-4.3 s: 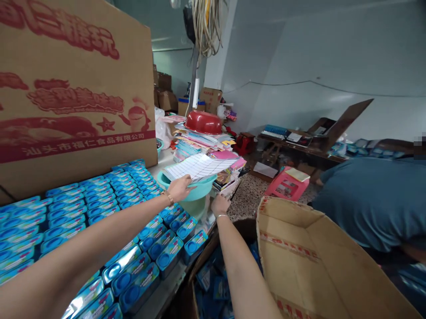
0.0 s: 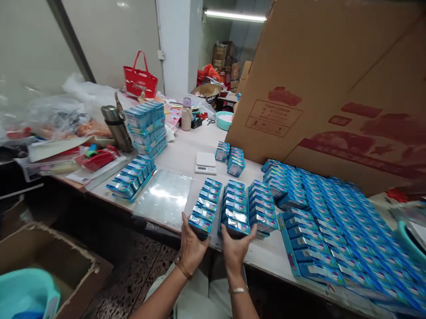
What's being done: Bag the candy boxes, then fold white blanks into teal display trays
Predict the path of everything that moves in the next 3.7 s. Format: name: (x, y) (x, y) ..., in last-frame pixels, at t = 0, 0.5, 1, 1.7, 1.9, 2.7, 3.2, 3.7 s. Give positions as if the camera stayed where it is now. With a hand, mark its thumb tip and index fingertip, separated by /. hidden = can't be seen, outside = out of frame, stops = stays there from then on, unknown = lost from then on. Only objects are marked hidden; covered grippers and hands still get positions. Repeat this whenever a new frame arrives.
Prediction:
teal tray of candy boxes: (235, 208) (236, 214) (238, 222) stops
clear plastic bag: hidden hidden (165, 176) (236, 260) (236, 252) outside outside outside
left hand: (209, 236)/(182, 215) (173, 203)/(169, 202) (162, 188)/(166, 192) (218, 234)/(222, 216) (223, 218)/(223, 213) (246, 214)/(242, 217) (271, 249)/(262, 250) (231, 270)/(232, 266)

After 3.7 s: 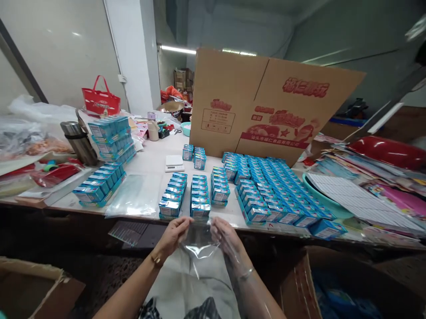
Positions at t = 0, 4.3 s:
teal tray of candy boxes: (200, 195) (210, 209)
clear plastic bag: (203, 257) (210, 206)
left hand: (191, 219)/(194, 221) (197, 193)/(199, 187)
right hand: (218, 217)/(215, 224) (214, 201)/(211, 199)

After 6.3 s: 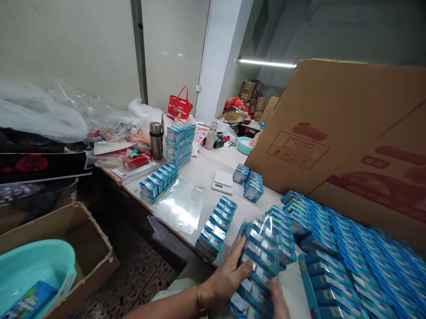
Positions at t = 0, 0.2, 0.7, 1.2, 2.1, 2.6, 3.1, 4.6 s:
teal tray of candy boxes: (256, 270) (234, 196) (195, 165) (190, 161) stops
clear plastic bag: (258, 264) (235, 193) (195, 165) (190, 161) stops
clear plastic bag: hidden hidden hidden hidden hidden (188, 180) (207, 270) hidden
left hand: (250, 261)/(247, 235) (225, 185)/(230, 173) (199, 148)/(201, 156) (194, 169)/(194, 162) (192, 208)/(188, 213) (184, 190)/(183, 195) (204, 229)/(199, 193) unknown

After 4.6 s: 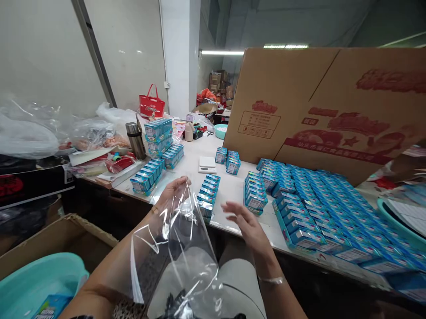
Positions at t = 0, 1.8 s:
teal tray of candy boxes: (207, 195) (216, 188)
right hand: (235, 215)/(225, 207) (228, 182)/(228, 188)

